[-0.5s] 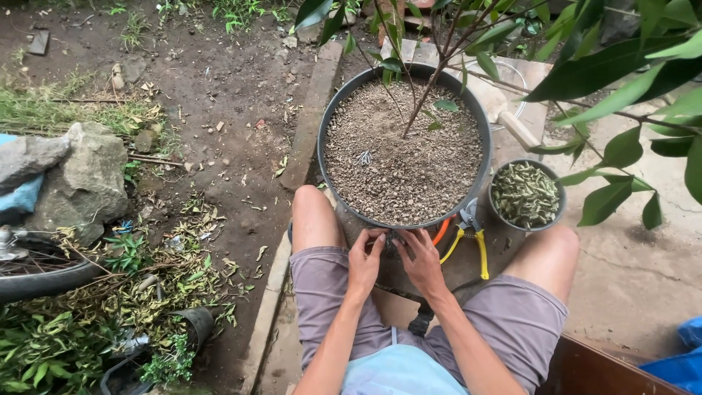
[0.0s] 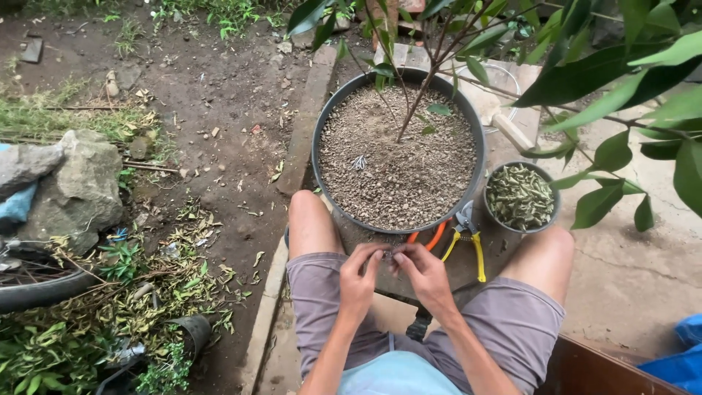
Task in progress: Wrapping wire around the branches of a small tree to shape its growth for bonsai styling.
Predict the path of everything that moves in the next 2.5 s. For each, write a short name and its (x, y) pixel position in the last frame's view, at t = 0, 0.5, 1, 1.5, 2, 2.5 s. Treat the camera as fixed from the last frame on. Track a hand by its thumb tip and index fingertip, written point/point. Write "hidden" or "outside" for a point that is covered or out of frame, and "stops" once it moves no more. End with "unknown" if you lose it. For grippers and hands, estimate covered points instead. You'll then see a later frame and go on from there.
short piece of wire: (388, 251) (401, 165) (389, 152) (394, 156) stops
left hand: (379, 251)/(389, 247) (390, 159)/(398, 164) (375, 153)/(382, 154) (386, 156)/(392, 154) (395, 163)/(393, 158) (389, 163)/(393, 155)
right hand: (398, 257)/(393, 253) (412, 162)/(402, 167) (400, 164)/(393, 153) (405, 159)/(400, 154) stops

